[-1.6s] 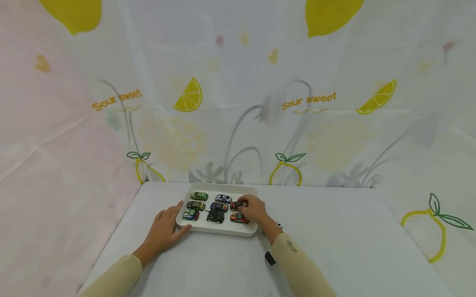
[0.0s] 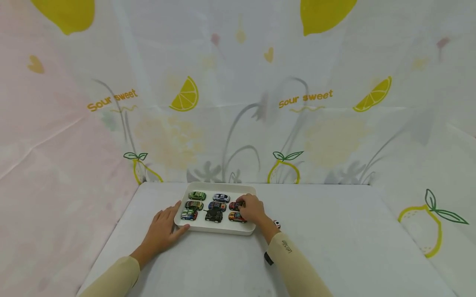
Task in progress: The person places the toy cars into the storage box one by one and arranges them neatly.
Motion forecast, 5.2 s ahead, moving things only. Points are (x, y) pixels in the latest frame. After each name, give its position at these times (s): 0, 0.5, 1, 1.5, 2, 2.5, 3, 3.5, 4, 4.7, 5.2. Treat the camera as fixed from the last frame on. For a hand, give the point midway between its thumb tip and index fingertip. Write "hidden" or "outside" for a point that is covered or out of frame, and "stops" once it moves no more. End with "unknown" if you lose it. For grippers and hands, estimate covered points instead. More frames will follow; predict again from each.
right hand: (233, 205) (233, 204) (233, 204) (232, 194) (253, 191) (266, 202) (273, 209) (266, 223) (262, 229) (267, 216) (271, 222)

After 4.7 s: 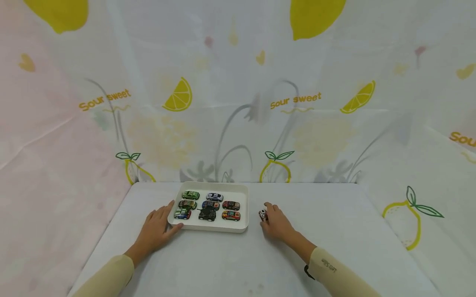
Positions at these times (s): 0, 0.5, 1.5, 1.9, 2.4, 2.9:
white toy car with red markings: (263, 215) (263, 213) (251, 191) (241, 190) (231, 192) (230, 196)
right hand: (259, 214) (263, 220) (249, 196) (239, 194) (229, 195) (229, 197)

